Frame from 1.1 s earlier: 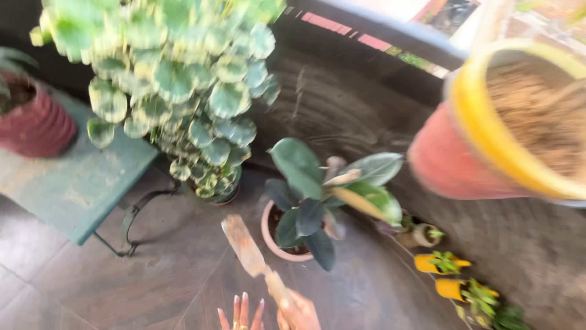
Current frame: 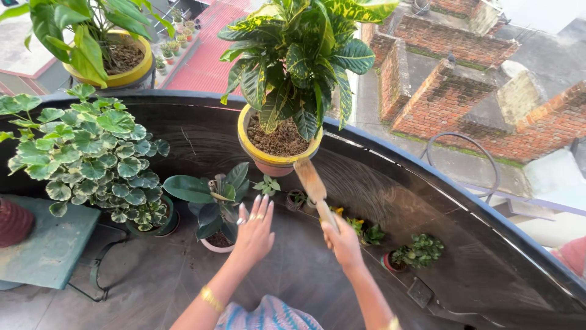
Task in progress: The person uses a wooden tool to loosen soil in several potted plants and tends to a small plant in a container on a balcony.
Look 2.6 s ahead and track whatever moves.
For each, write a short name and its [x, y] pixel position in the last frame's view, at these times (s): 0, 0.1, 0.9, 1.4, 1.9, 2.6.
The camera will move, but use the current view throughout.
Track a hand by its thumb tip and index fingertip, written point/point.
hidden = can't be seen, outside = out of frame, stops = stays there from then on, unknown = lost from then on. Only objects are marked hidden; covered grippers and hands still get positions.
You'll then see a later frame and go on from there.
wooden-handled garden trowel: [317, 194] [319, 183] [315, 171] [298, 176] [293, 173] [307, 170]
left hand: [271, 236]/[269, 202] [277, 226]/[275, 194] [281, 195]/[284, 165] [280, 197]/[283, 166] [268, 182]/[272, 159] [272, 183]/[276, 161]
right hand: [324, 223]/[320, 221] [324, 209]/[328, 198] [315, 195]/[319, 183] [294, 195]/[298, 193] [292, 189]/[298, 190] [302, 187]/[308, 181]

